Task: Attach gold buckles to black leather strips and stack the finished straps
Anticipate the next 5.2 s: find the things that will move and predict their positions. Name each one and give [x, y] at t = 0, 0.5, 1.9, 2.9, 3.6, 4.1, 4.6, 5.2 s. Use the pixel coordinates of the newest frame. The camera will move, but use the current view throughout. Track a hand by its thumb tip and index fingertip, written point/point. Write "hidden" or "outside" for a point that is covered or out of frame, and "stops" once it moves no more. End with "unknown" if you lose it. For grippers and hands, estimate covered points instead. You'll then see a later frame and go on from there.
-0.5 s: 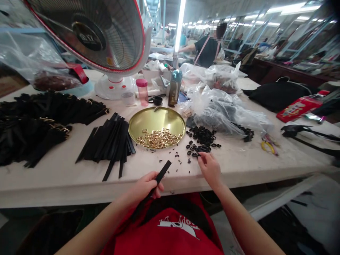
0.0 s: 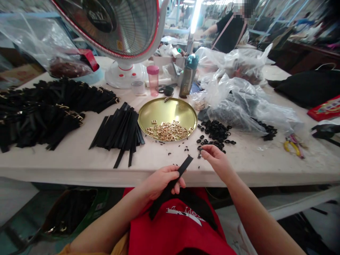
black leather strip: [174, 180] [175, 190] [184, 183] [182, 180] [183, 165] [191, 170] [180, 156] [175, 152]
small black keeper loop: [200, 149] [194, 165] [191, 178] [186, 176] [183, 164] [191, 170] [179, 158] [173, 154]
left hand: [181, 176]/[184, 176] [184, 183]/[190, 181] [183, 185]/[182, 193] [182, 180]/[185, 177] [180, 162]/[180, 153] [188, 171]/[188, 157] [183, 156]/[180, 164] [174, 154]/[173, 161]
right hand: [201, 153]/[200, 150] [195, 163]/[193, 162] [192, 179]/[190, 175] [188, 171]/[188, 176] [184, 159]/[183, 165] [189, 166]/[184, 173] [211, 139]/[209, 141] [189, 128]/[190, 127]

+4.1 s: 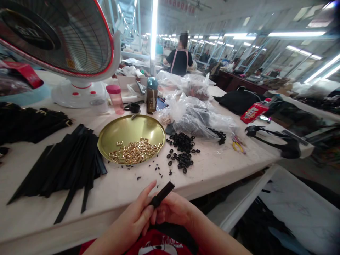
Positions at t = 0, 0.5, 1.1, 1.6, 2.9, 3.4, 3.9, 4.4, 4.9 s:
black leather strip: [156, 202] [145, 185] [140, 181] [136, 183] [152, 200] [153, 211] [153, 211] [151, 210] [153, 216]
small black keeper loop: [156, 202] [143, 189] [137, 184] hidden hidden hidden hidden hidden hidden
gold buckle: hidden hidden [155, 146] [144, 182] [148, 203] [154, 218] [150, 213] [153, 217] [154, 223]
left hand: [151, 206]/[154, 184] [146, 186]/[146, 195] [138, 184]/[138, 192] [142, 188]/[142, 189] [150, 210]/[151, 213] [151, 221]/[151, 226] [153, 219]/[150, 226] [150, 220]/[149, 226] [150, 226]/[150, 233]
right hand: [153, 197]/[149, 209] [175, 157]/[175, 159] [156, 147]/[157, 146] [145, 182]/[146, 178] [151, 203]/[153, 203] [156, 207]/[155, 213] [155, 211]/[158, 211] [154, 209]/[157, 215] [156, 215]/[160, 222]

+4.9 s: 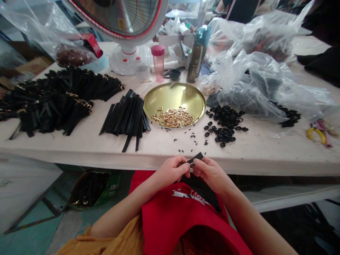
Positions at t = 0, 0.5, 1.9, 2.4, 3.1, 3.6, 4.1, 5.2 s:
black leather strip: [191, 161] [195, 161] [196, 164] [194, 165] [194, 165] [194, 158] [198, 148] [200, 149]
gold buckle: [192, 166] [191, 163] [195, 167] [191, 167] [192, 168] [192, 162] [195, 151] hidden
left hand: [189, 166]/[188, 171] [192, 167]/[189, 172] [194, 170]/[191, 173] [193, 170]/[189, 171] [188, 171]/[188, 172] [194, 165]/[189, 165] [198, 154]/[192, 156] [206, 152]/[203, 156]
right hand: [195, 161]/[197, 168] [195, 162]/[198, 168] [198, 163]/[198, 167] [195, 165]/[199, 173] [195, 166]/[200, 174] [196, 160]/[199, 164] [198, 151]/[200, 153] [231, 136]/[231, 132]

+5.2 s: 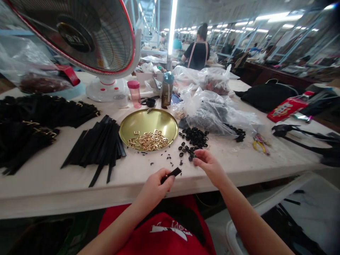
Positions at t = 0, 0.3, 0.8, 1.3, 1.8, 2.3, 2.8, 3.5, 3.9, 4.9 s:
black leather strip: [169, 176] [162, 175] [159, 179] [160, 182] [160, 189] [161, 185] [162, 185] [164, 196] [158, 194] [164, 200]
small black keeper loop: [194, 157] [172, 168] [168, 173] [165, 177] [166, 184] [166, 180] [166, 183] [167, 196] [167, 189] hidden
left hand: [173, 178]/[172, 182] [165, 176]/[166, 178] [161, 181]/[160, 188] [159, 186]/[158, 192] [160, 192]/[161, 198] [162, 187]/[164, 194] [164, 188]/[165, 188] [161, 197]/[159, 194] [156, 200]/[156, 198] [162, 201]/[162, 202]
right hand: [194, 159]/[195, 155] [172, 171]/[175, 170] [169, 170]/[168, 174] [165, 175]/[167, 176] [166, 182]/[166, 183] [167, 180]/[167, 182] [168, 178]/[169, 183] [166, 192]/[163, 195] [167, 185]/[165, 189] [165, 193]/[168, 196]

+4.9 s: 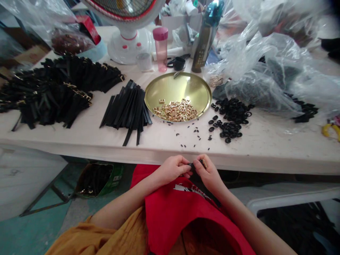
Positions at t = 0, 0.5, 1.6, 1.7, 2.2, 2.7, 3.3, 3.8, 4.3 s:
black leather strip: [191, 166] [190, 170] [188, 169] [189, 169] [192, 173] [191, 165] [185, 138] [174, 133] [174, 133]
black leather strip: hidden hidden hidden hidden hidden hidden hidden [138, 105] [152, 116]
left hand: [191, 168]/[190, 168] [190, 173]/[190, 176] [191, 176]/[188, 182] [193, 175]/[189, 180] [195, 174]/[188, 184] [192, 169]/[187, 177] [180, 141]/[175, 142] [146, 119]/[142, 119] unknown
right hand: [194, 161]/[196, 164] [196, 164]/[197, 167] [196, 165]/[196, 168] [198, 165]/[197, 168] [196, 168]/[192, 171] [197, 160]/[191, 158] [195, 136]/[193, 135] [196, 137]/[194, 132] [221, 137]/[217, 133]

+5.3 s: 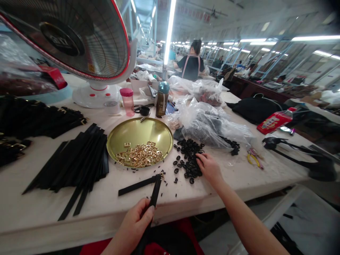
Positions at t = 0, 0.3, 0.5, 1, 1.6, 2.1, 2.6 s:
black leather strip: [151, 208] [148, 207] [150, 206] [148, 215] [136, 253] outside [147, 211]
small black keeper loop: hidden hidden hidden [189, 148] [162, 205] [161, 200] [159, 203]
left hand: [155, 207]/[154, 214] [152, 206]/[151, 215] [153, 208]/[153, 216] [150, 217]/[151, 223] [149, 227]/[154, 231] [146, 226]/[154, 225] [144, 213]/[149, 219]
right hand: [198, 159]/[196, 155] [204, 158]/[203, 154] [193, 151]/[193, 149] [190, 152]/[187, 148] [161, 204]/[161, 202] [162, 199]/[163, 199] [161, 205]/[161, 198]

